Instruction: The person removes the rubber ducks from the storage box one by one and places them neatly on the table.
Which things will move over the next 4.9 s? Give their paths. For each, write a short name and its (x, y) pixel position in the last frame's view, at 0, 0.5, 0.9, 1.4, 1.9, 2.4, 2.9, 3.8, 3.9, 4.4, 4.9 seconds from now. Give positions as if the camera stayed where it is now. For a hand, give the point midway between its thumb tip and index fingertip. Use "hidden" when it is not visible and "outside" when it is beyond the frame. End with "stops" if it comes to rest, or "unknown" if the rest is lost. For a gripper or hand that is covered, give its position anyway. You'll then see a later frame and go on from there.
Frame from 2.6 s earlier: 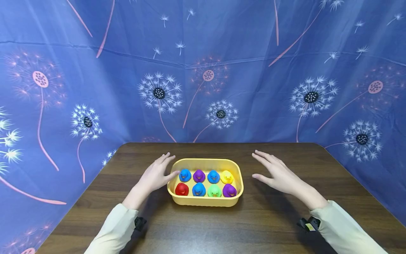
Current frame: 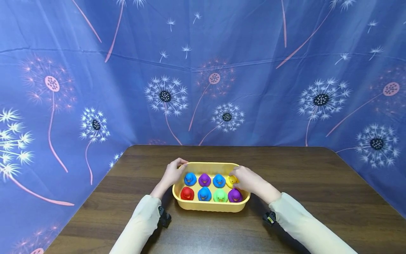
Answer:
yellow rubber duck: (232, 181) (231, 179) (230, 173) (237, 169) (245, 166) (251, 168) (255, 175) (253, 180) stops
right hand: (235, 183) (234, 180) (234, 175) (241, 170) (249, 167) (256, 169) (260, 175) (259, 182) stops

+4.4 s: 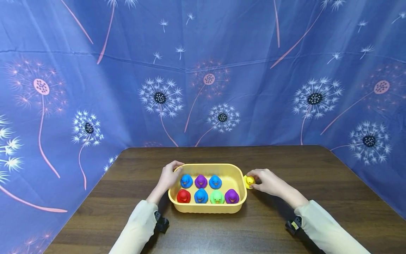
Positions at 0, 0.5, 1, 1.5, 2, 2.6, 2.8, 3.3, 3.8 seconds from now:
right hand: (254, 183) (253, 181) (252, 173) (243, 170) (231, 172) (221, 179) (219, 179) (218, 181) (217, 184)

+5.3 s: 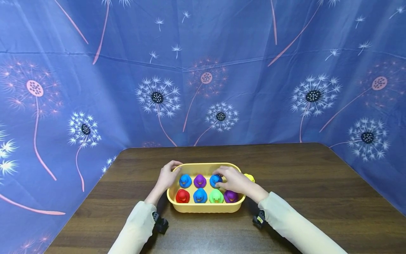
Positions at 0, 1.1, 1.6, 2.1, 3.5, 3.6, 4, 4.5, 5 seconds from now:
blue rubber duck: (216, 181) (219, 175) (224, 174) (230, 172) (249, 171) (251, 171) (256, 172) (260, 174) (263, 178)
right hand: (218, 182) (221, 176) (226, 175) (233, 173) (254, 172) (255, 172) (261, 173) (265, 176) (268, 178)

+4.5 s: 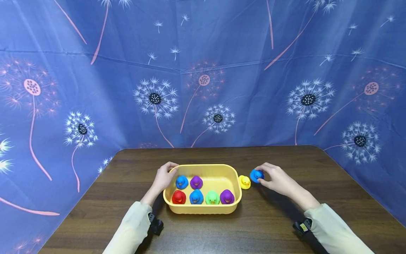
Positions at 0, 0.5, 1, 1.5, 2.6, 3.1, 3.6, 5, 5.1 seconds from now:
right hand: (261, 177) (264, 180) (263, 182) (263, 183) (255, 168) (242, 169) (228, 169) (201, 181) (200, 181)

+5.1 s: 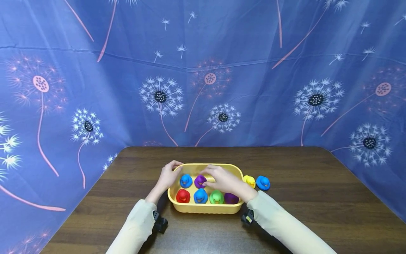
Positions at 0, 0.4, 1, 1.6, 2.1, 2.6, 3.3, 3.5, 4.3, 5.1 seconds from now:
purple rubber duck: (200, 182) (200, 182) (201, 182) (202, 182) (203, 182) (204, 181) (207, 179) (208, 180) (215, 176) (228, 174)
right hand: (205, 181) (202, 183) (201, 183) (204, 184) (204, 184) (206, 182) (208, 181) (209, 180) (218, 177) (232, 175)

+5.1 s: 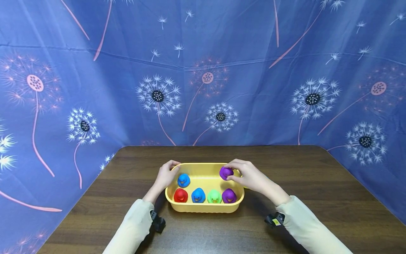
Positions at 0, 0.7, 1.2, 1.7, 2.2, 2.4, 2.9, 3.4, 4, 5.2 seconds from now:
purple rubber duck: (226, 173) (237, 170) (244, 169) (252, 170) (260, 170) (263, 171) (269, 172) (274, 175) (275, 180) (275, 181)
right hand: (230, 174) (241, 171) (249, 171) (257, 171) (266, 172) (269, 172) (276, 173) (281, 175) (282, 180) (280, 181)

